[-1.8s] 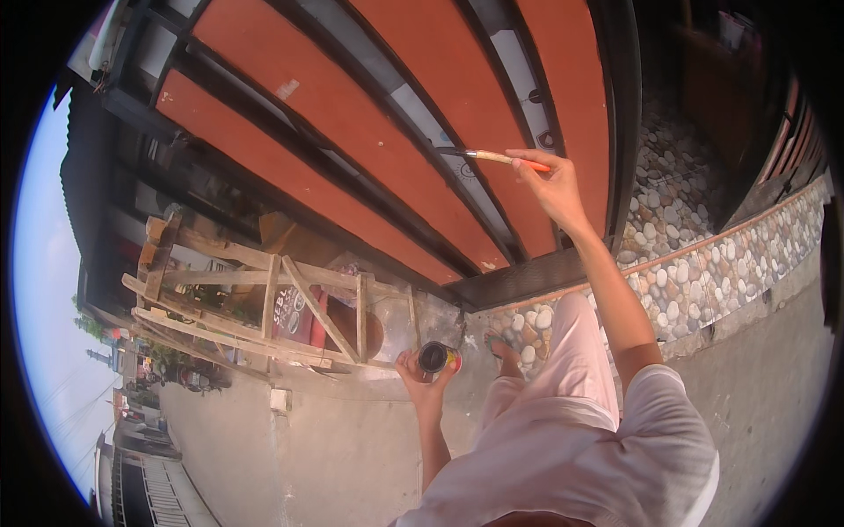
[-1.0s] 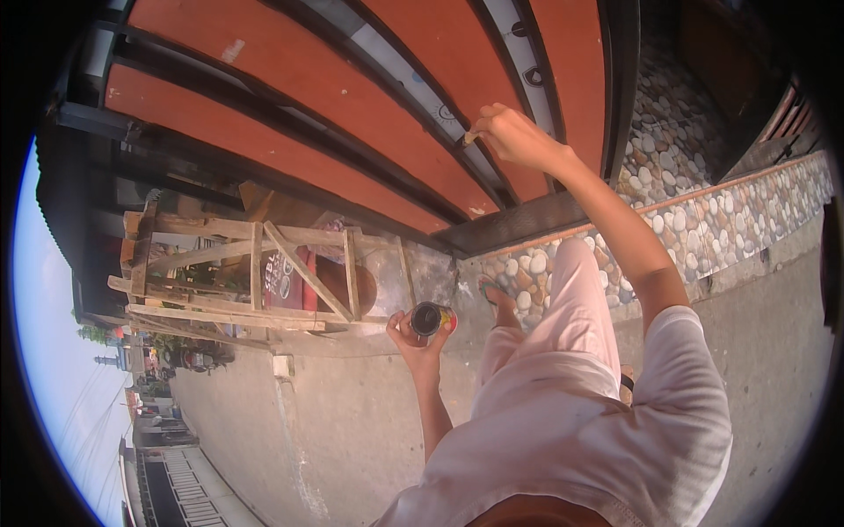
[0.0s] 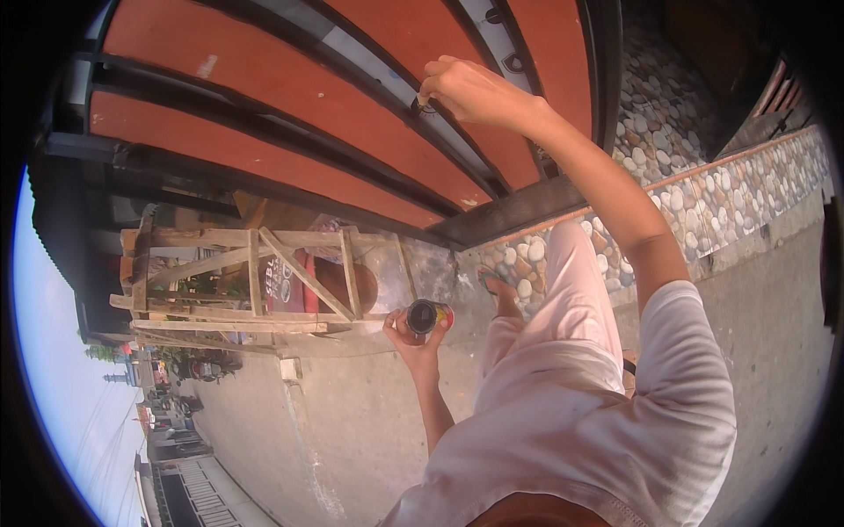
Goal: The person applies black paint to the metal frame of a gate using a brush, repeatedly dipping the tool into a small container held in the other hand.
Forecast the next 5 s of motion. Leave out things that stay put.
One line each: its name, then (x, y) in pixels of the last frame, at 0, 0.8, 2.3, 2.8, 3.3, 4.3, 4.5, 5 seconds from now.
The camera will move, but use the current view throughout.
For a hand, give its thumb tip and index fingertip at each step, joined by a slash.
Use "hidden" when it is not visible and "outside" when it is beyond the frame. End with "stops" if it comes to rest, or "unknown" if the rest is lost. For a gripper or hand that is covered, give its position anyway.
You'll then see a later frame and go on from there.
paintbrush with orange-tipped handle: (421, 101) (437, 117) (443, 131) (400, 74) (464, 141) (467, 149) (460, 141) (466, 147)
right hand: (443, 95)/(431, 96) (462, 123)/(454, 120) (463, 136)/(457, 134) (425, 74)/(414, 72) (479, 139)/(467, 141) (484, 152)/(469, 151) (478, 144)/(467, 144) (483, 152)/(476, 150)

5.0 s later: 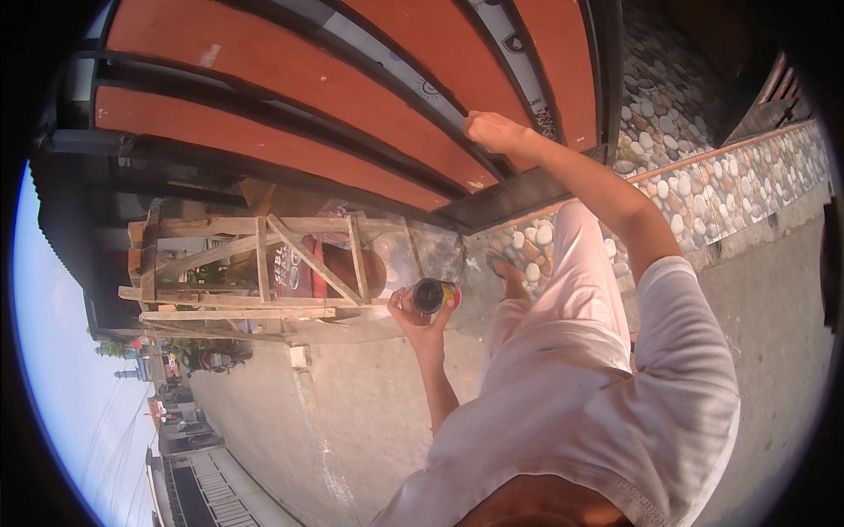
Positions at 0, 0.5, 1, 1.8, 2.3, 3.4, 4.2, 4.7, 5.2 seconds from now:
paintbrush with orange-tipped handle: (468, 132) (465, 130) (463, 124) (479, 139) (475, 136) (473, 130) (430, 97) (320, 4) (333, 27)
right hand: (485, 136)/(478, 134) (483, 131)/(471, 131) (486, 129)/(480, 127) (497, 141)/(481, 138) (496, 140)/(483, 138) (488, 130)/(475, 128) (454, 99)/(441, 97) (367, 4)/(335, 1) (380, 28)/(346, 29)

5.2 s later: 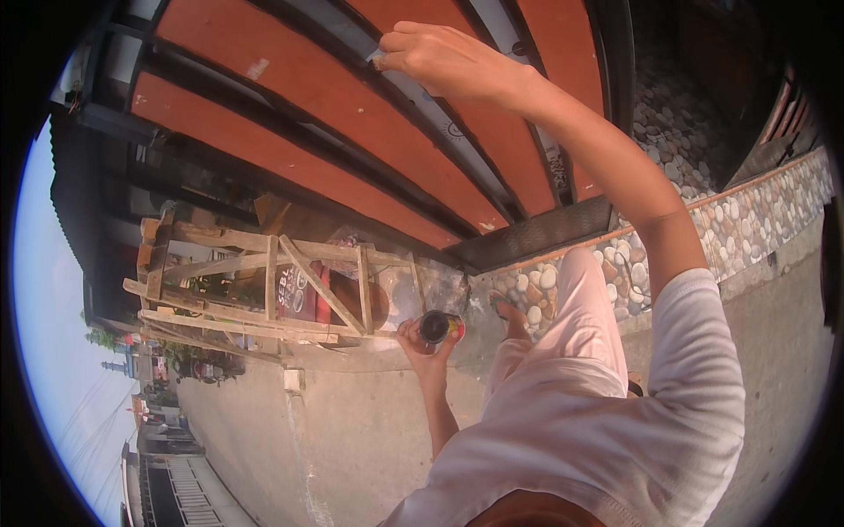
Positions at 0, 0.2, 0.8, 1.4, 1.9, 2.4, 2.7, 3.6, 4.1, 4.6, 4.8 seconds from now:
paintbrush with orange-tipped handle: (377, 62) (351, 24) (386, 78) (372, 58) (447, 95) (538, 241) (532, 238) (519, 222) stops
small can of black paint: (439, 328) (440, 328) (446, 325) (445, 325) (439, 330) (441, 315) (434, 299) (447, 293) stops
left hand: (454, 331)/(412, 319) (457, 331)/(414, 318) (463, 332)/(418, 315) (462, 332)/(418, 315) (455, 335)/(411, 320) (458, 320)/(417, 306) (452, 302)/(405, 291) (464, 298)/(422, 286) stops
right hand: (419, 69)/(388, 65) (395, 28)/(363, 21) (423, 83)/(402, 79) (403, 48)/(382, 52) (486, 97)/(478, 84) (546, 244)/(545, 240) (534, 243)/(535, 235) (521, 225)/(522, 220) stops

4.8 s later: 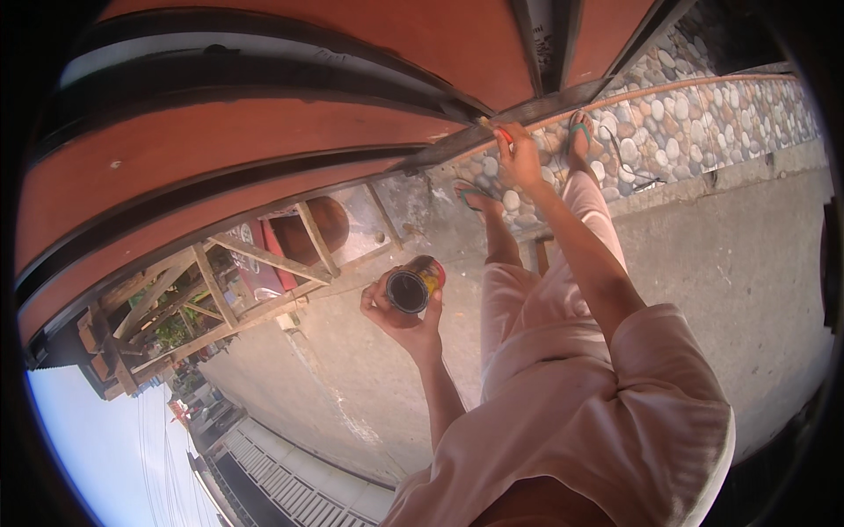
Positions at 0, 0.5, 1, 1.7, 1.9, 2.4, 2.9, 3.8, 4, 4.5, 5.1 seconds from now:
paintbrush with orange-tipped handle: (491, 126) (495, 126) (486, 122) (516, 133) (487, 119) (495, 127) (484, 126) stops
right hand: (498, 132)/(495, 123) (500, 130)/(499, 124) (493, 123)/(491, 118) (544, 130)/(529, 132) (520, 119)/(504, 120) (521, 127)/(512, 128) (511, 128)/(502, 130) (515, 131)/(506, 132) (516, 132)/(507, 133) (517, 132)/(510, 133) (510, 131)/(503, 132)

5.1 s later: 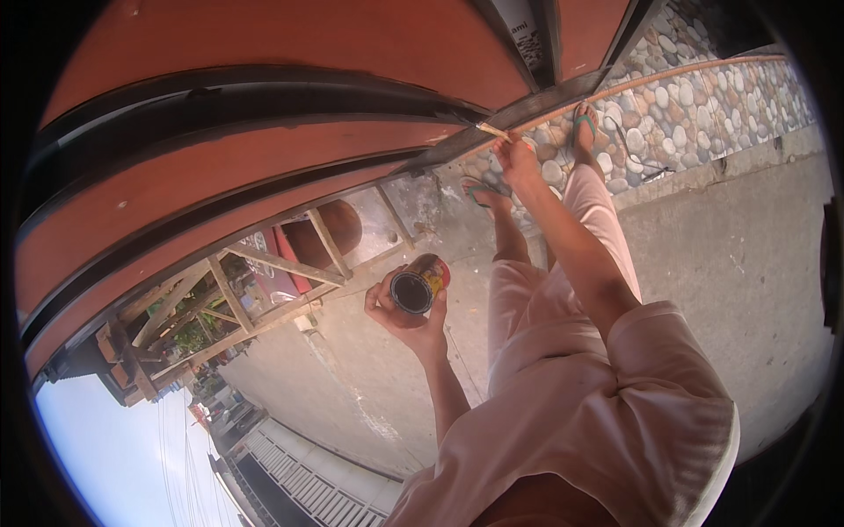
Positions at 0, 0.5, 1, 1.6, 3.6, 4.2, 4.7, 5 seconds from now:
paintbrush with orange-tipped handle: (485, 126) (491, 135) (503, 131) (493, 126) (473, 126) (489, 123) (488, 127) (480, 129)
right hand: (510, 129)/(503, 130) (512, 139)/(506, 140) (508, 135)/(508, 132) (497, 130)/(495, 122) (487, 128)/(483, 121) (499, 125)/(495, 119) (498, 131)/(493, 122) (489, 130)/(485, 124)

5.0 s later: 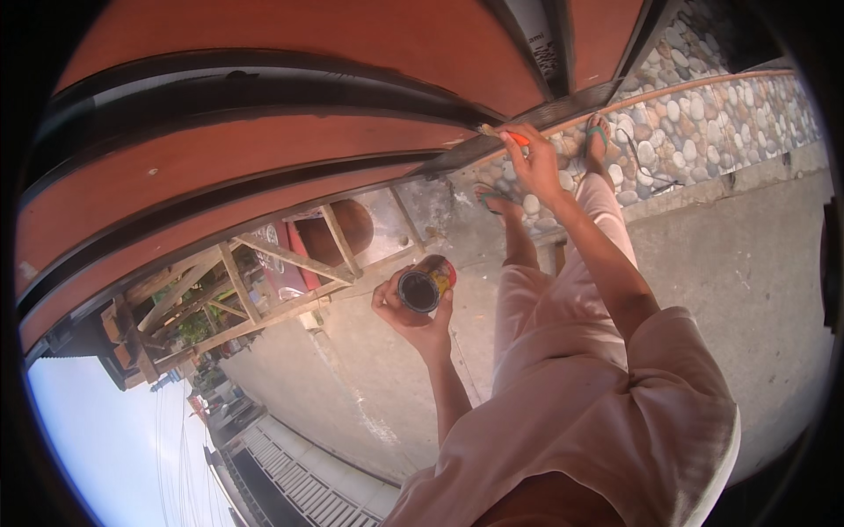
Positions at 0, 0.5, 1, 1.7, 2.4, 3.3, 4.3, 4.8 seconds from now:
paintbrush with orange-tipped handle: (496, 133) (493, 138) (497, 142) (492, 131) (539, 162) (504, 251) (523, 252) (527, 246)
small can of black paint: (425, 286) (427, 286) (427, 286) (425, 292) (469, 302) (473, 288) (475, 286) (478, 279)
left hand: (451, 288)/(387, 281) (452, 288)/(389, 280) (452, 288)/(390, 281) (450, 293)/(388, 288) (491, 305)/(434, 290) (498, 296)/(448, 275) (492, 293)/(456, 276) (496, 287)/(459, 268)
right hand: (504, 134)/(501, 128) (498, 146)/(496, 138) (503, 152)/(499, 143) (500, 133)/(496, 127) (587, 130)/(565, 143) (510, 185)/(506, 225) (526, 197)/(523, 226) (536, 188)/(530, 219)

